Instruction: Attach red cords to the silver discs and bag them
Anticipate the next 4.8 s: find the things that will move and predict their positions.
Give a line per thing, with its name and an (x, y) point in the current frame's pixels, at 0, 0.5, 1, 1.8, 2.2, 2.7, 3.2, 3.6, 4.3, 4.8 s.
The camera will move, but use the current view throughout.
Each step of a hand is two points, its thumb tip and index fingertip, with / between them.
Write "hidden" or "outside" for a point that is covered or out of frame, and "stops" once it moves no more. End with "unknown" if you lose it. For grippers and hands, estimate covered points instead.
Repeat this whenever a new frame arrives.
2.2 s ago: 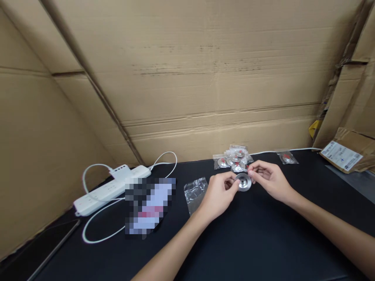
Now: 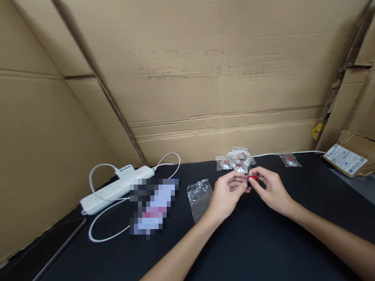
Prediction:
silver disc with red center: hidden hidden hidden hidden (236, 187) (233, 186) (237, 179) stops
silver metal disc: (247, 180) (247, 179) (244, 179) (246, 182) (251, 171) (253, 171) (251, 170) (253, 164) (238, 172) (238, 175)
small red cord piece: (253, 179) (253, 179) (248, 179) (245, 182) (250, 171) (253, 171) (251, 170) (254, 160) (240, 168) (239, 173)
left hand: (251, 184)/(249, 179) (249, 183)/(250, 180) (244, 179)/(245, 182) (238, 180)/(240, 183) (233, 178)/(236, 174) (232, 184)/(233, 184) (240, 176)/(239, 178) (238, 175)/(241, 180) (240, 174)/(242, 176) (241, 176)/(244, 178)
right hand: (251, 179)/(249, 179) (247, 181)/(248, 181) (247, 180)/(245, 177) (253, 178)/(244, 176) (253, 173)/(250, 169) (255, 170)/(253, 170) (256, 166)/(252, 173) (258, 169)/(252, 164) (243, 190)/(236, 173) (244, 188)/(235, 175)

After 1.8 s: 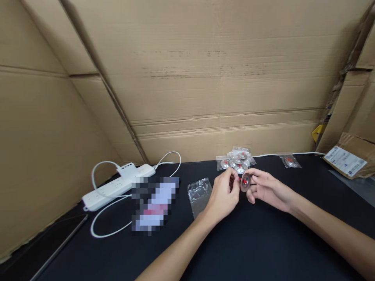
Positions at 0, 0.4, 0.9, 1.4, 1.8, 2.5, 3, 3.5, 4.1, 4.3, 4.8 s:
silver disc with red center: hidden (235, 186) (233, 186) (237, 178) (239, 181) (238, 178) (238, 180) (241, 182) stops
silver metal disc: (246, 182) (251, 171) (253, 171) (251, 170) (253, 164) (238, 172) (238, 175) (243, 181) stops
small red cord piece: (245, 182) (250, 171) (253, 171) (251, 170) (254, 160) (240, 168) (239, 173) (245, 181) (245, 184) stops
left hand: (238, 180)/(240, 183) (233, 178)/(236, 174) (232, 184)/(233, 184) (240, 176)/(239, 178) (238, 175)/(241, 180) (240, 174)/(242, 176) (241, 176)/(244, 178) (245, 179)/(249, 177) (244, 179)/(249, 176) (244, 180)/(250, 176) (243, 181)/(249, 183)
right hand: (253, 178)/(244, 176) (253, 173)/(250, 170) (255, 170)/(253, 170) (256, 166)/(252, 173) (258, 169)/(252, 164) (243, 190)/(236, 173) (244, 188)/(235, 175) (244, 182)/(243, 178) (245, 186)/(243, 183) (246, 186)/(245, 184) (247, 184)/(248, 185)

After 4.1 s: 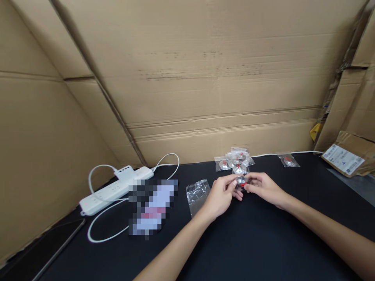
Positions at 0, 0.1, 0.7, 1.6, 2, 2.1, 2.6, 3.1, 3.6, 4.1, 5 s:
silver disc with red center: (240, 183) (240, 183) (242, 182) (242, 184) (242, 183) (243, 184) (244, 178) (243, 177) (247, 171) (244, 178) (242, 179)
silver metal disc: (241, 183) (242, 182) (243, 182) (244, 183) (244, 183) (244, 183) (246, 178) (245, 176) (248, 171) (244, 177) (243, 179)
small red cord piece: (243, 185) (243, 186) (245, 185) (248, 184) (248, 183) (248, 184) (250, 178) (249, 178) (252, 173) (249, 178) (247, 180)
clear zip bag: (197, 196) (197, 196) (197, 196) (197, 196) (202, 204) (199, 205) (221, 204) (237, 208) (241, 197) (233, 197) (239, 181)
left hand: (242, 180)/(247, 176) (242, 180)/(248, 176) (241, 181)/(247, 184) (234, 179)/(239, 176) (194, 189)/(198, 186) (196, 189)/(201, 187) (231, 180)/(235, 180) (237, 173)/(239, 173) (243, 182)/(240, 166) (239, 175)/(238, 167) (241, 175)/(248, 169)
right hand: (243, 187)/(241, 183) (244, 187)/(243, 185) (245, 185)/(246, 185) (247, 184)/(248, 186) (249, 183)/(249, 186) (249, 182)/(249, 186) (249, 177)/(251, 177) (249, 177)/(249, 176) (252, 172)/(253, 171) (249, 178)/(249, 178) (248, 178)/(248, 178)

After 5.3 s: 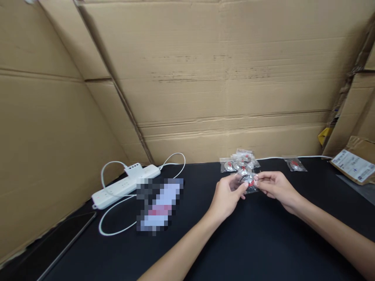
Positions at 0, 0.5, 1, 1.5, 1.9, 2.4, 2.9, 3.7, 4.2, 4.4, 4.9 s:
silver disc with red center: (249, 182) (248, 190) (247, 191) (246, 191) (240, 188) (247, 189) (253, 192) (248, 198) (252, 190) (252, 197) (250, 198)
silver metal disc: (250, 182) (248, 190) (247, 191) (246, 191) (240, 188) (247, 189) (253, 192) (248, 198) (252, 190) (252, 197) (250, 198)
small red cord piece: (251, 184) (250, 186) hidden hidden hidden (248, 190) (253, 192) (247, 199) (250, 189) (252, 196) (249, 197)
clear zip bag: (247, 183) (247, 193) (247, 193) (244, 190) (240, 186) (247, 186) (253, 190) (249, 195) (253, 189) (252, 193) (251, 193)
left hand: (251, 183)/(251, 181) (257, 188)/(258, 185) (255, 188)/(257, 182) (249, 180)/(252, 174) (244, 176)/(245, 168) (245, 176)/(247, 175) (245, 176)/(248, 178) (249, 179)/(249, 178) (246, 179)/(244, 179) (246, 179)/(244, 180) (244, 178)/(245, 177)
right hand: (252, 182)/(253, 182) (253, 184)/(252, 184) (253, 186)/(253, 184) (259, 173)/(253, 172) (251, 180)/(249, 183) (253, 181)/(251, 180) (255, 175)/(253, 183) (250, 184)/(250, 186) (257, 175)/(256, 177) (254, 179)/(255, 180) (257, 177)/(252, 175)

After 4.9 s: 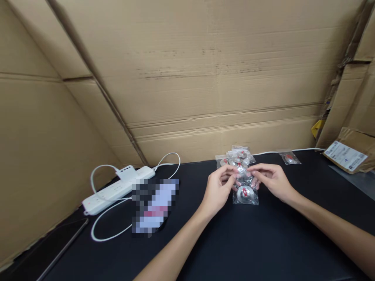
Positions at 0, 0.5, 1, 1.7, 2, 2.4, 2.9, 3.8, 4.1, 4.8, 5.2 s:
silver disc with red center: (246, 194) (244, 194) (245, 194) (246, 196) (245, 197) (243, 194) (241, 192) (291, 152) (293, 157) hidden hidden
silver metal disc: (246, 194) (244, 194) (245, 194) (246, 196) (245, 197) (243, 194) (241, 192) (291, 152) (293, 157) hidden hidden
clear zip bag: (246, 190) (243, 189) (245, 189) (246, 194) (245, 194) (244, 191) (242, 189) (292, 149) (294, 154) (288, 156) (287, 156)
left hand: (238, 175)/(240, 173) (236, 172)/(239, 173) (238, 174)/(239, 168) (245, 179)/(247, 184) (242, 179)/(244, 186) (238, 178)/(240, 184) (238, 179)/(239, 180) (231, 170)/(233, 171) (233, 174)/(234, 175) (234, 174)/(235, 177) (234, 175)/(235, 178)
right hand: (251, 173)/(247, 171) (251, 175)/(243, 172) (249, 174)/(246, 172) (247, 180)/(246, 183) (246, 181)/(245, 181) (247, 178)/(246, 177) (249, 176)/(248, 175) (291, 147)/(291, 146) (297, 152)/(299, 150) (285, 158)/(289, 153) (292, 154)/(294, 150)

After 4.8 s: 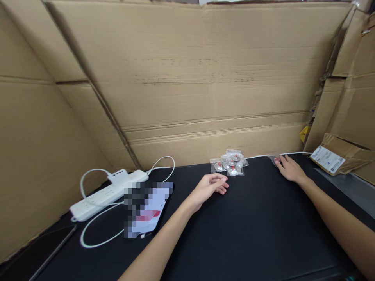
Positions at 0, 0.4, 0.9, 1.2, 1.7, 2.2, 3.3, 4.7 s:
clear zip bag: (278, 159) (277, 160) (274, 159) (273, 159) (271, 158) stops
bagged silver disc set: (235, 170) (235, 170) (235, 170) (235, 170) (235, 170) (235, 170) (225, 188) (228, 185)
left hand: (227, 178)/(228, 180) (227, 178)/(228, 181) (228, 179)/(229, 182) (228, 180)/(229, 182) (228, 180)/(228, 182) (228, 180)/(228, 182) (227, 186)/(225, 187) (231, 181)/(230, 176)
right hand: (276, 162)/(280, 157) (282, 158)/(284, 154) (275, 161)/(278, 156) (275, 163)/(276, 158) (271, 164)/(277, 156) (256, 168)/(256, 159) (231, 197)/(223, 187) (234, 186)/(235, 181)

